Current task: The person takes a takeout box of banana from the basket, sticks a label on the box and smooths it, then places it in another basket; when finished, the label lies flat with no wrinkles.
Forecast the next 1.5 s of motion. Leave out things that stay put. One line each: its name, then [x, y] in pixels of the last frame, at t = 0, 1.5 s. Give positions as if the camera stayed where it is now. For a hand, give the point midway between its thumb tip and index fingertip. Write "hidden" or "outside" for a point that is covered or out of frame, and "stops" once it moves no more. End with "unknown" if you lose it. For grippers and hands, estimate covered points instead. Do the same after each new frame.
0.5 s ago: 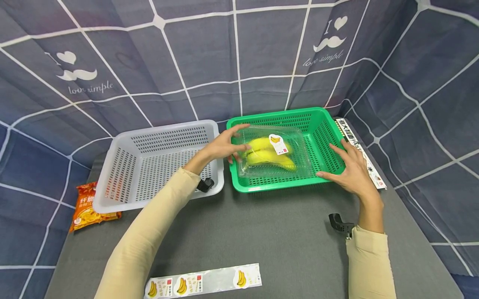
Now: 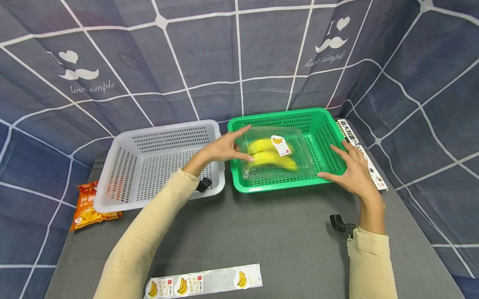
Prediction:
left hand: [251, 141] [236, 146]

